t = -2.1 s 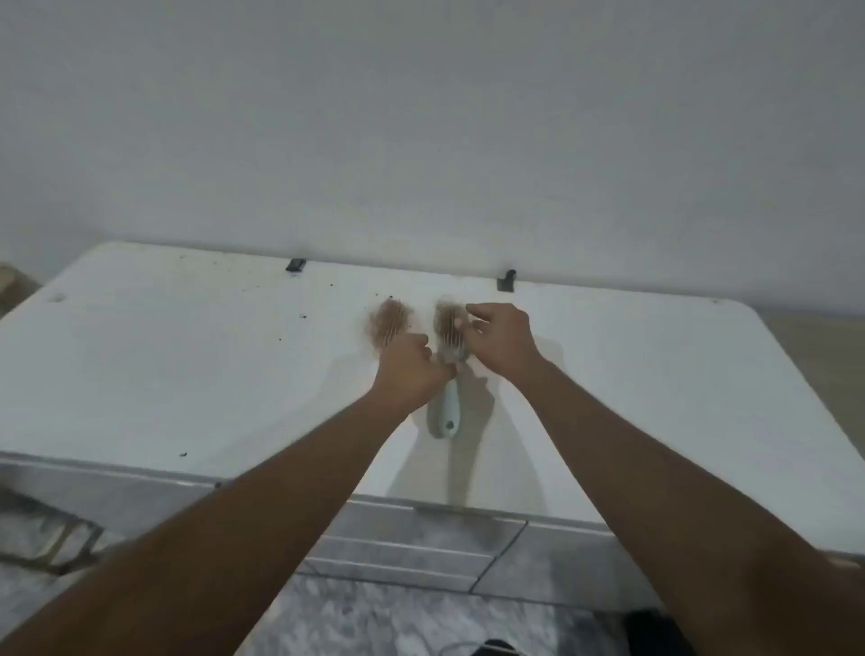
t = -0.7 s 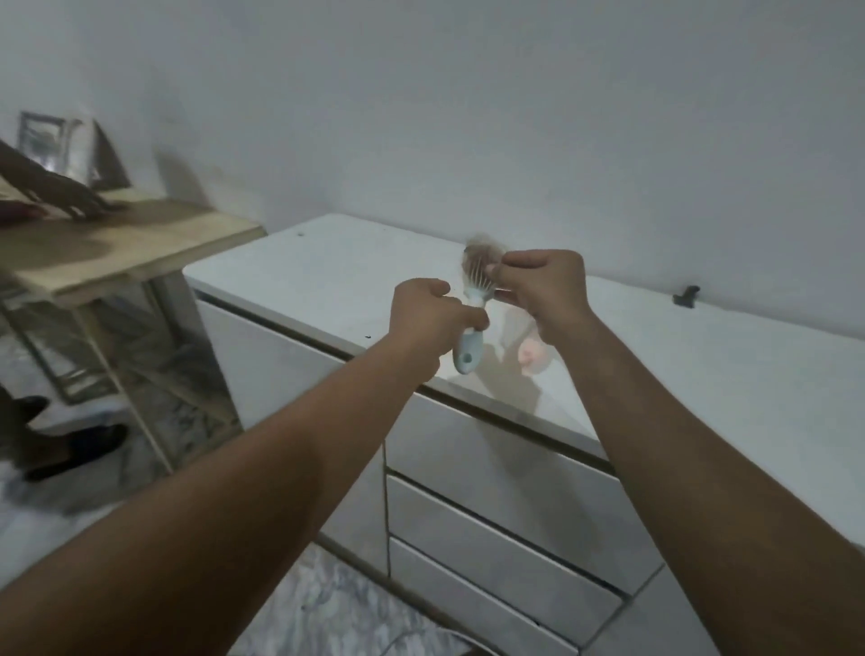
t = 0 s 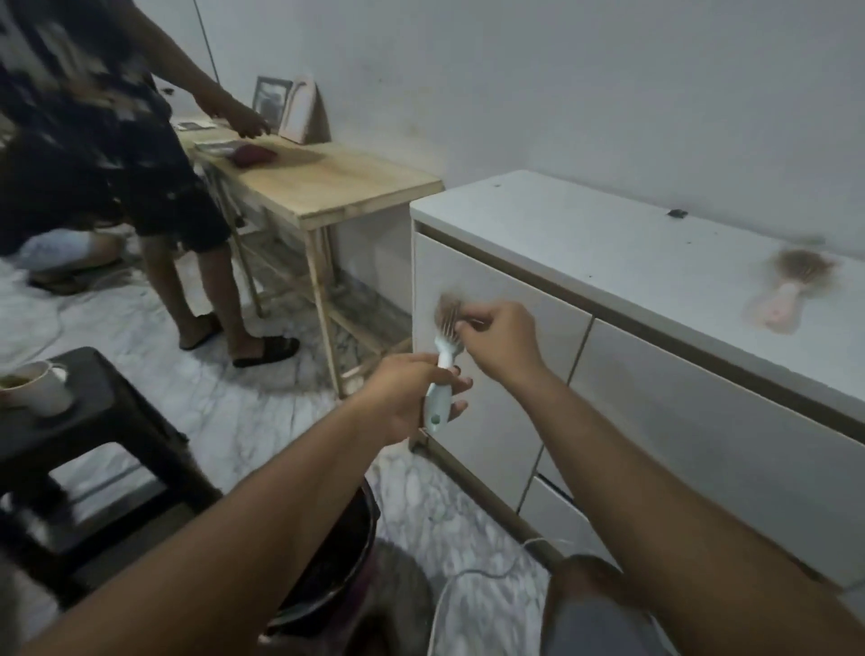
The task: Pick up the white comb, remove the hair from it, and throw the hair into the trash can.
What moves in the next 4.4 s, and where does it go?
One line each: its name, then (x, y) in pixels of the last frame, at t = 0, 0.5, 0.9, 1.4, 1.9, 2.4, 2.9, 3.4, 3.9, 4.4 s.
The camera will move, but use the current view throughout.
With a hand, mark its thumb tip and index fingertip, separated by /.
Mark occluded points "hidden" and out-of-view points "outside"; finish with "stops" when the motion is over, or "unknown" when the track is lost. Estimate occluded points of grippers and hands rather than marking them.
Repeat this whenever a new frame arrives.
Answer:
white hairbrush: (443, 363) (367, 445) (327, 483) (276, 536) (274, 534) (235, 559) (262, 538) (260, 534) (238, 545) (244, 535)
clump of brown hair: (447, 311) (370, 392) (330, 429) (282, 487) (272, 490) (222, 510) (260, 488) (254, 487) (227, 490) (228, 491)
left hand: (456, 383)/(457, 370) (373, 455)/(377, 442) (332, 494)/(344, 470) (276, 554)/(281, 526) (275, 541)/(281, 524) (237, 563)/(249, 549) (263, 549)/(271, 528) (262, 546)/(269, 526) (240, 550)/(256, 535) (246, 544)/(257, 524)
right hand: (462, 325)/(458, 313) (388, 401)/(383, 397) (345, 442)/(339, 427) (299, 506)/(295, 484) (295, 496)/(290, 490) (287, 475)/(279, 467) (268, 504)/(278, 463) (276, 469)/(272, 465) (297, 430)/(295, 433) (286, 515)/(289, 458)

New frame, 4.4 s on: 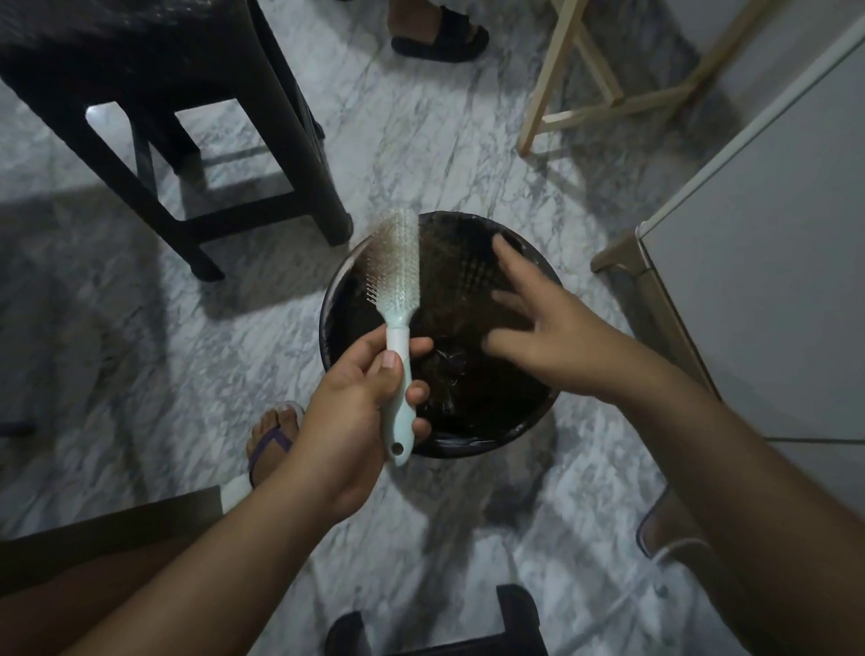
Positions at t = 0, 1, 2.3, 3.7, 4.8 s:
white hairbrush: (397, 337) (383, 324) (406, 363) (413, 347) (432, 372)
clump of brown hair: (384, 249) (364, 236) (479, 238) hidden hidden
left hand: (399, 354)/(420, 327) (389, 344)/(407, 316) (409, 377)/(424, 351) (414, 369)/(428, 338) (434, 411)/(449, 369)
right hand: (472, 335)/(498, 229) (497, 336)/(501, 281) (540, 159)/(520, 197) (507, 312)/(495, 308) (445, 314)/(447, 295)

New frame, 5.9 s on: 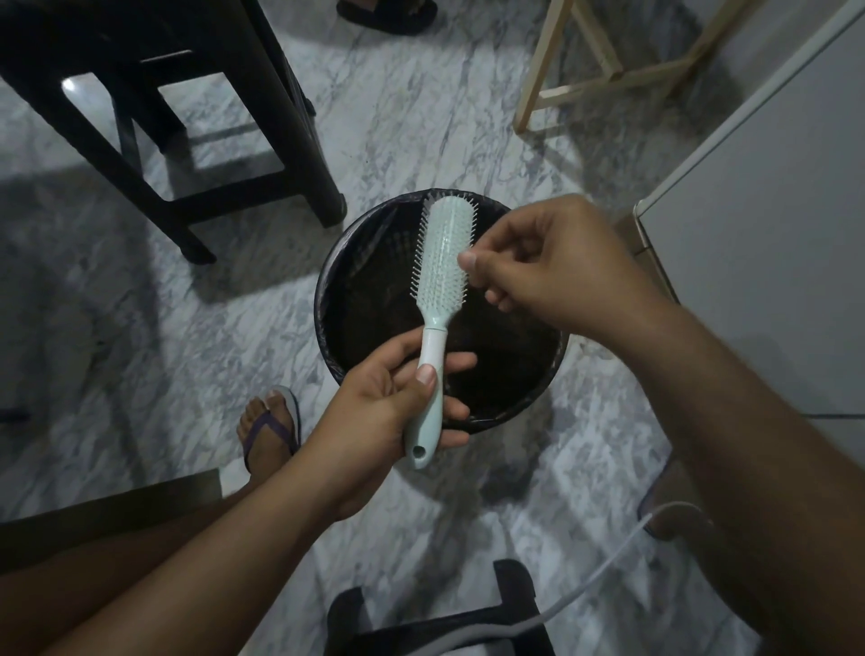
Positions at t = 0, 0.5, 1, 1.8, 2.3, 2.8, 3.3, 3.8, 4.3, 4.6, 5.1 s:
white hairbrush: (435, 330) (428, 343) (423, 344) (426, 354) (428, 362) (436, 369) (460, 369) (455, 370) (429, 352) (458, 380) (433, 378)
left hand: (434, 369)/(449, 333) (438, 381)/(449, 340) (432, 377)/(453, 351) (441, 391)/(451, 366) (442, 397)/(453, 359) (449, 405)/(460, 372) (457, 412)/(474, 374) (457, 417)/(471, 379) (437, 395)/(449, 359) (463, 428)/(476, 388) (445, 417)/(456, 384)
right hand: (463, 255)/(475, 266) (426, 332)/(434, 277) (486, 213)/(470, 221) (438, 260)/(446, 270) (421, 307)/(429, 279) (481, 207)/(473, 189) (460, 234)/(463, 233) (510, 178)/(493, 190) (496, 176)/(500, 236) (464, 238)/(463, 246) (479, 147)/(478, 147)

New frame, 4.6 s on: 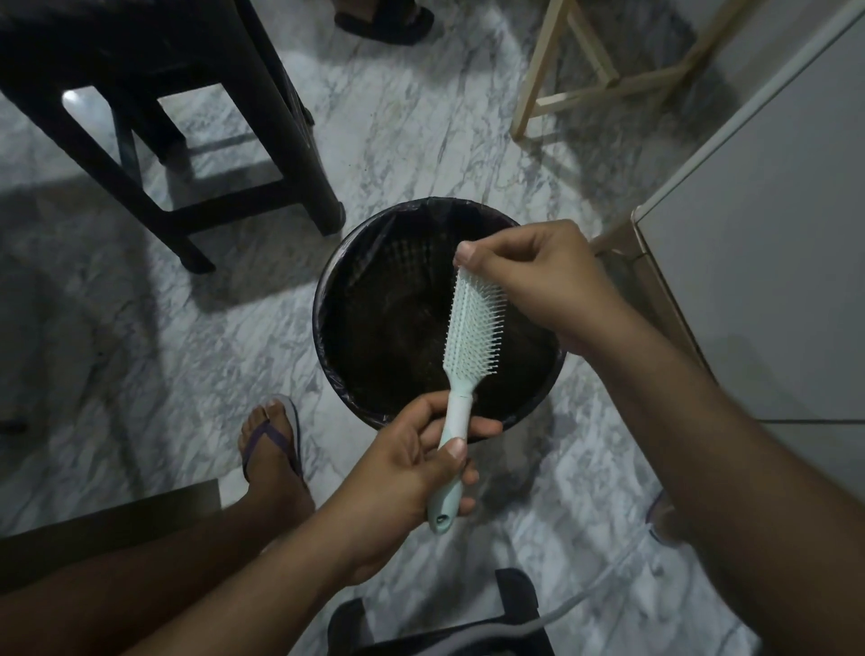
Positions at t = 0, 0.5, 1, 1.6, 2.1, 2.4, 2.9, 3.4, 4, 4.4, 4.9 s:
white hairbrush: (459, 394) (434, 391) (442, 394) (427, 377) (432, 369) (452, 386) (436, 371) (425, 352) (434, 348) (424, 350) (416, 346)
left hand: (465, 443)/(478, 401) (447, 432)/(458, 397) (448, 434)/(460, 390) (432, 410)/(448, 368) (438, 411)/(451, 365) (454, 426)/(473, 380) (442, 405)/(466, 374) (428, 388)/(449, 357) (438, 393)/(452, 360) (430, 393)/(449, 366) (424, 389)/(443, 359)
right hand: (464, 250)/(462, 257) (478, 160)/(477, 161) (450, 287)/(452, 275) (422, 312)/(432, 286) (432, 263)/(443, 231) (441, 280)/(442, 278) (512, 238)/(498, 249) (441, 303)/(450, 311) (448, 289)/(461, 304) (543, 201)/(519, 204) (484, 242)/(477, 254)

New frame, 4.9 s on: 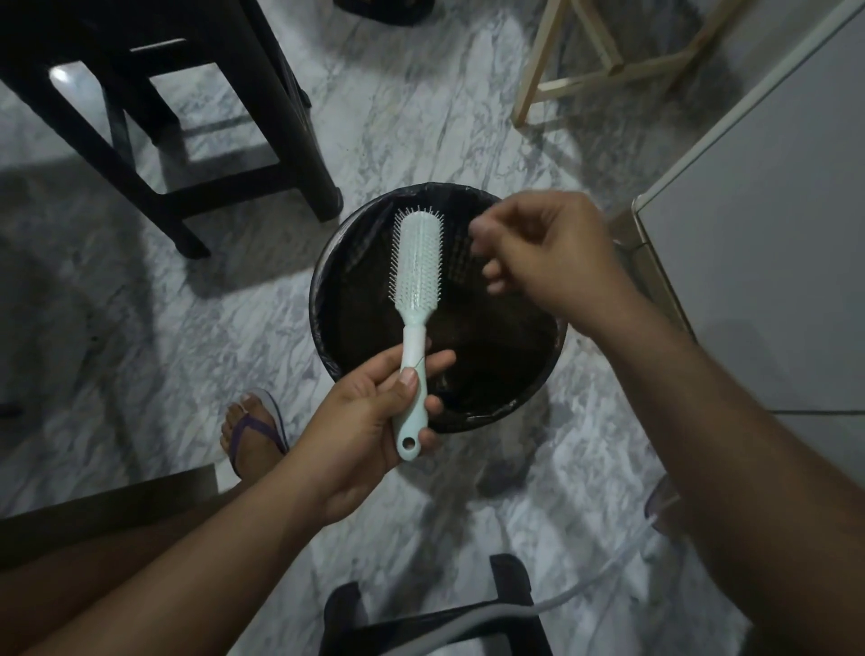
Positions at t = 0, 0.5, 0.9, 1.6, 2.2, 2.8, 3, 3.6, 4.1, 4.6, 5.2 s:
white hairbrush: (414, 331) (424, 348) (433, 345) (443, 335) (444, 366) (445, 369) (451, 369) (467, 349) (461, 352) (460, 368) (440, 353)
left hand: (421, 375)/(441, 345) (427, 398)/(440, 352) (436, 388)/(454, 348) (444, 382)/(462, 342) (454, 413)/(470, 366) (451, 416)/(468, 373) (460, 418)/(474, 368) (474, 394)/(492, 353) (469, 402)/(485, 354) (466, 423)/(473, 365) (457, 402)/(476, 360)
right hand: (483, 226)/(476, 239) (428, 288)/(438, 259) (520, 198)/(499, 201) (516, 189)/(497, 197) (432, 308)/(447, 264) (496, 254)/(480, 245) (447, 314)/(466, 269) (493, 263)/(498, 246) (510, 233)/(499, 243) (451, 274)/(476, 266) (517, 224)/(519, 238)

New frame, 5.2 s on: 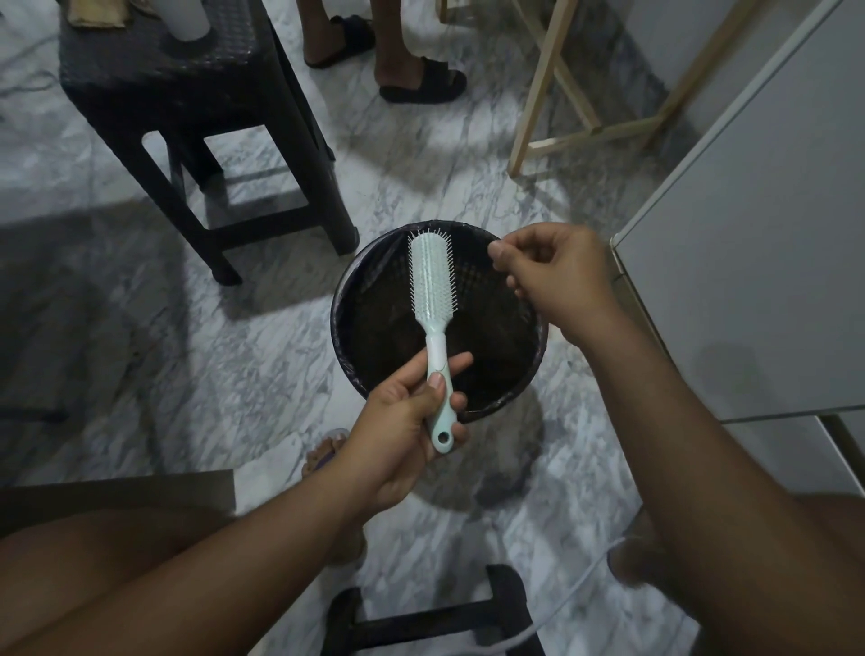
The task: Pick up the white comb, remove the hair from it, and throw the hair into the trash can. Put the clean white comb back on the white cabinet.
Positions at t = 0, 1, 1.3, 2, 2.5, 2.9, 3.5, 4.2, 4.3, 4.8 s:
white hairbrush: (437, 341) (443, 355) (475, 355) outside hidden hidden hidden hidden hidden hidden
left hand: (449, 379)/(464, 348) (451, 394)/(460, 359) (475, 386)/(488, 357) (802, 249)/(783, 256) unknown
right hand: (494, 245)/(496, 255) (462, 252)/(481, 264) (458, 275)/(467, 266) (819, 81)/(803, 80) unknown

